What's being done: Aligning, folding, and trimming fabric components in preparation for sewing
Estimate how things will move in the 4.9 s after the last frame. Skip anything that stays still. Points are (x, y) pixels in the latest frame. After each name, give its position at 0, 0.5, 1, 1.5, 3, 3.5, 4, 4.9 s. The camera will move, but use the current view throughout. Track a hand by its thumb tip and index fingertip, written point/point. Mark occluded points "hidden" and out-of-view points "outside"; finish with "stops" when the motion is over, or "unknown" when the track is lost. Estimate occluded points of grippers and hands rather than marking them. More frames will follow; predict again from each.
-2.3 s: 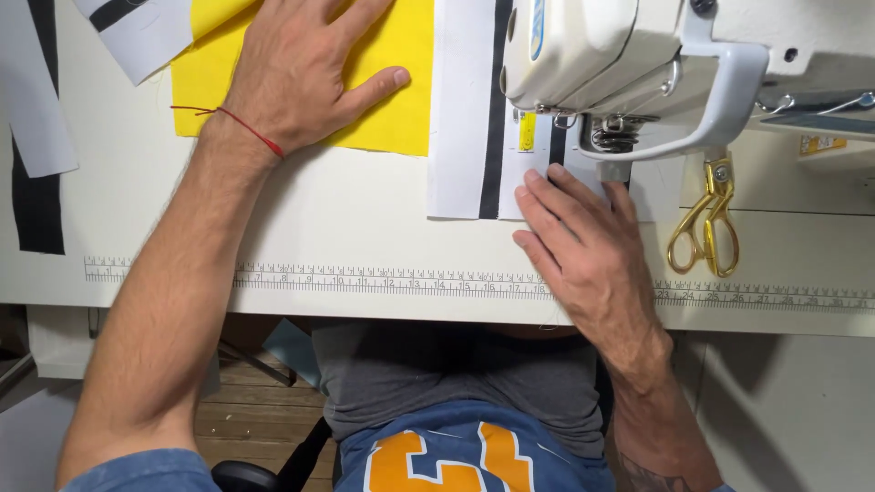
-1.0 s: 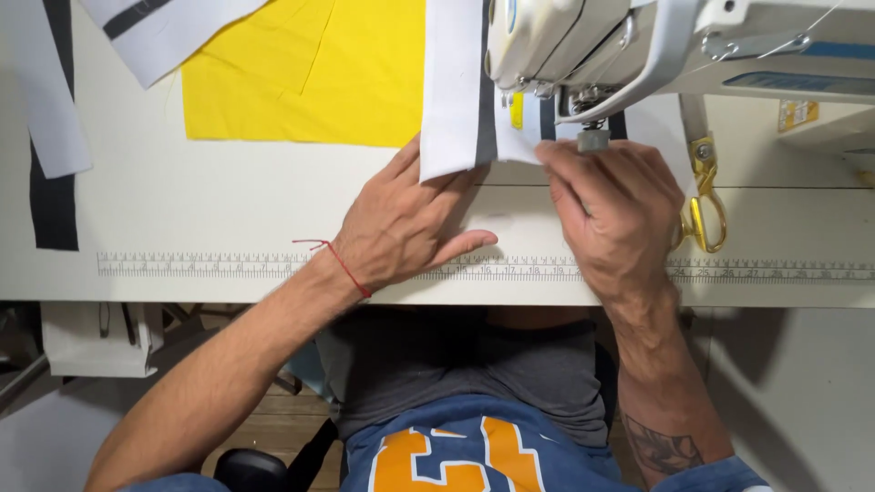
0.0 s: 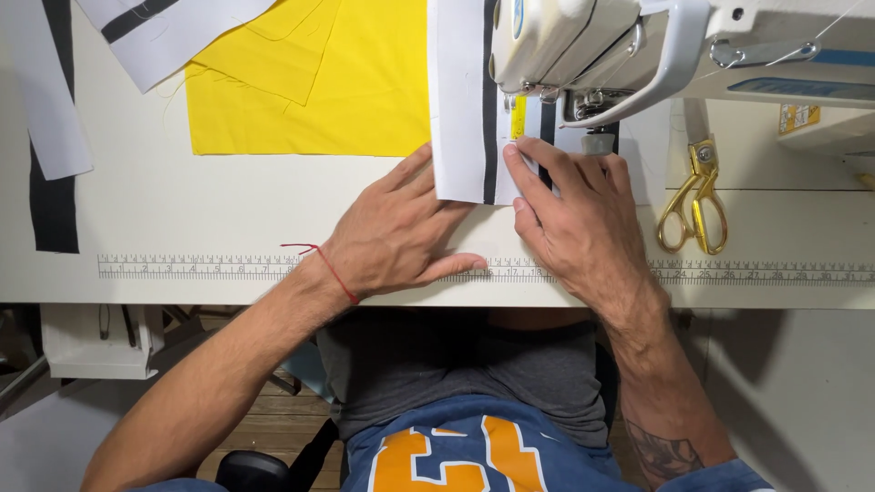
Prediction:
white black-striped fabric panel with yellow pocket lining: (462, 89) (461, 83) (462, 90) (462, 84) (454, 65) (456, 60) (454, 53) (462, 26)
gold-handled scissors: (701, 167) (701, 167) (701, 167) (701, 167) (701, 167) (701, 167) (701, 167) (734, 230)
left hand: (491, 267)/(486, 185) (499, 249)/(504, 148) (503, 249)/(508, 144) (501, 238)/(507, 132) (501, 213)/(499, 116) (499, 205)/(497, 109) (495, 204)/(497, 109) outside
right hand: (525, 196)/(512, 151) (535, 193)/(514, 148) (536, 188)/(515, 142) (537, 182)/(517, 131) unknown

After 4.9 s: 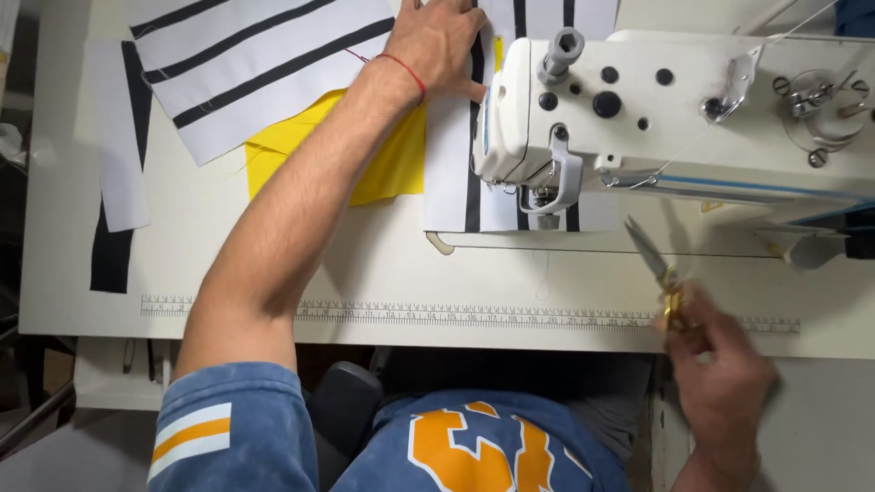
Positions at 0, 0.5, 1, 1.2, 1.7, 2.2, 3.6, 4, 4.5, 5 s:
white black-striped fabric panel with yellow pocket lining: (458, 120) (428, 157) (353, 201) (352, 209) (342, 211) (349, 217) (295, 266) (289, 249) (303, 245) (283, 261)
gold-handled scissors: (670, 287) (523, 361) (494, 275) (471, 257) (500, 287) (501, 243) (565, 260) stops
left hand: (489, 100)/(479, 28) (418, 115)/(417, 93) (328, 207)/(322, 202) (340, 227)/(332, 220) (323, 237)/(315, 231) (315, 245)/(311, 239) (275, 361)/(309, 350) (308, 369)/(338, 346) (320, 369)/(330, 360) (257, 350)/(291, 347)
right hand: (657, 327)/(684, 292) (546, 393)/(501, 369) (494, 324)/(527, 308) (472, 311)/(506, 285) (524, 327)/(497, 326) (524, 262)/(504, 281) (251, 147)/(162, 113) (392, 291)/(374, 264) (371, 365)/(380, 331) (365, 389)/(370, 339)

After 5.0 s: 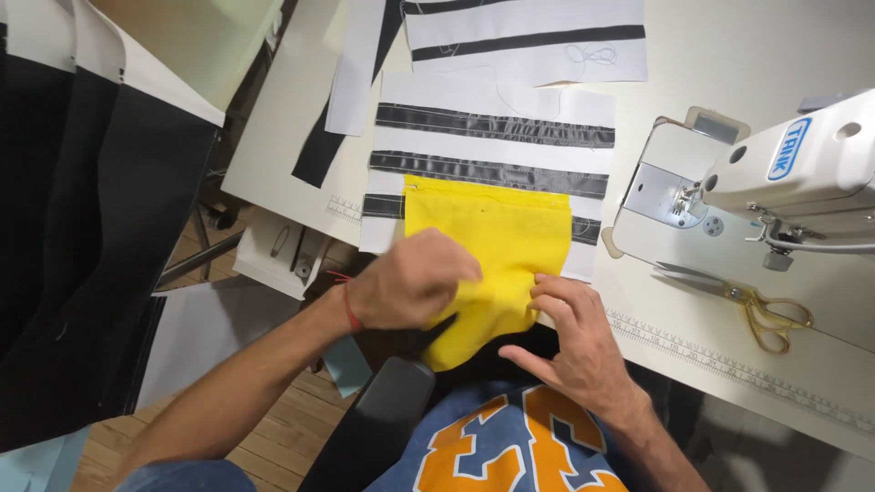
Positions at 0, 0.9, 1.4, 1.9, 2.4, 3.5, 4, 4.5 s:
white black-striped fabric panel with yellow pocket lining: (489, 205) (493, 193) (498, 184) (499, 182) (507, 181) (501, 183) stops
left hand: (457, 273)/(478, 282) (434, 198)/(432, 201) (434, 125)/(413, 85) (421, 151)/(441, 136) (417, 114)/(428, 121) (444, 141)/(433, 148) (436, 160)/(426, 171) (415, 262)/(407, 263)
right hand: (504, 344)/(532, 302) (471, 295)/(478, 279) (576, 149)/(608, 117) (580, 170)/(570, 149) (593, 141)/(597, 141) (602, 154)/(601, 118) (583, 180)/(599, 138) (581, 289)/(589, 237)

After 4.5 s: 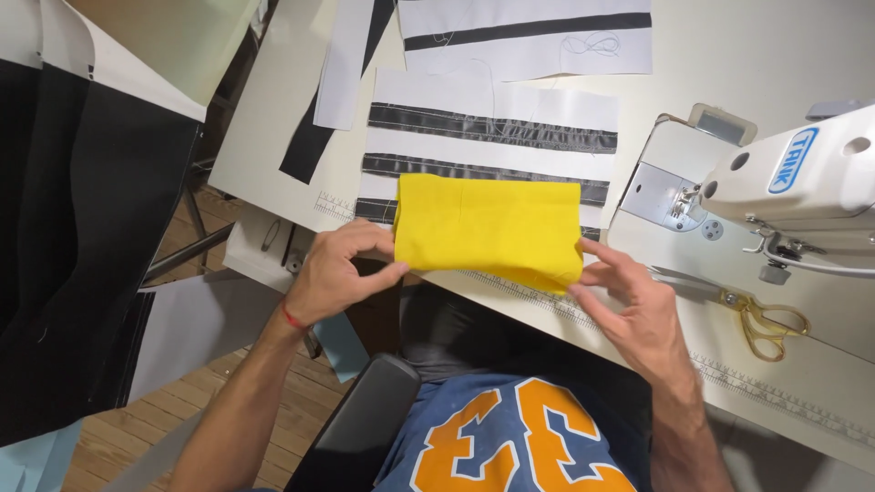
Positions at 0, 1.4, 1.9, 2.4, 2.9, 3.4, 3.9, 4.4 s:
white black-striped fabric panel with yellow pocket lining: (489, 184) (494, 183) (494, 184) (492, 185) (491, 188) (485, 217) (472, 234) (494, 228)
left hand: (404, 261)/(397, 262) (423, 197)/(424, 191) (413, 169)/(420, 162) (416, 184)/(422, 167) (428, 207)/(414, 184) (417, 208)/(408, 177) (468, 168)/(457, 181) (509, 198)/(508, 200)
right hand: (574, 292)/(584, 240) (580, 212)/(583, 210) (575, 196)/(590, 175) (569, 217)/(584, 185) (563, 229)/(582, 202) (526, 284)/(541, 234) (535, 309)/(521, 258) (533, 295)/(527, 272)

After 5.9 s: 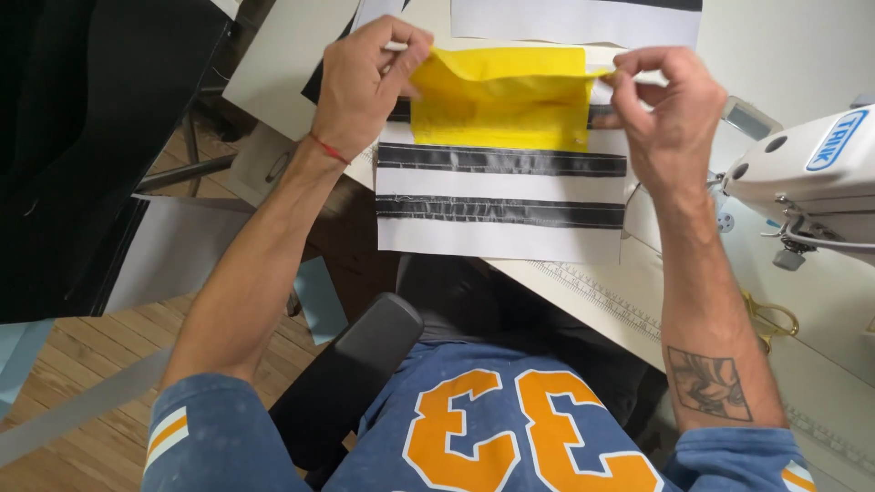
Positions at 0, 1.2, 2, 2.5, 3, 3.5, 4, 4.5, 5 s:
white black-striped fabric panel with yellow pocket lining: (502, 148) (503, 129) (505, 141) stops
left hand: (426, 52)/(428, 51) (440, 2)/outside (428, 127)/(425, 97) (427, 133)/(419, 106) (453, 176)/(463, 143) (450, 176)/(472, 149) (443, 171)/(474, 149) (490, 188)/(508, 150) (482, 187)/(503, 153)
right hand: (627, 65)/(618, 69) (662, 12)/(649, 9) (592, 142)/(596, 145) (586, 145)/(594, 142) (577, 181)/(576, 148) (577, 176)/(582, 148) (581, 183)/(571, 150) (569, 185)/(564, 149) (567, 185)/(566, 151)

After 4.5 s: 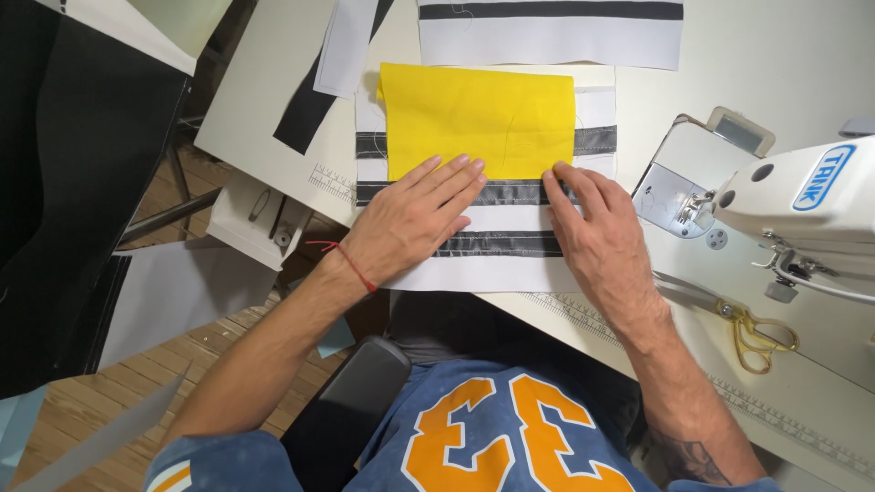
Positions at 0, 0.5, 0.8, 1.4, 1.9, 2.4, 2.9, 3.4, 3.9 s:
white black-striped fabric panel with yellow pocket lining: (484, 176) (479, 177) (478, 180) (480, 178) (486, 204) (484, 233) (483, 234) (462, 256) (463, 276)
left hand: (469, 223)/(485, 181) (462, 221)/(481, 183) (440, 213)/(452, 166) (367, 185)/(410, 159) (362, 250)/(409, 211) (398, 266)/(419, 248) (397, 267)/(421, 248) (363, 257)/(395, 240) (372, 256)/(399, 252)
right hand: (551, 210)/(543, 175) (549, 211)/(545, 176) (508, 213)/(506, 172) (470, 224)/(472, 180) (482, 248)/(475, 203) (496, 299)/(504, 224) (526, 275)/(545, 212) (574, 324)/(539, 263) (544, 334)/(524, 308)

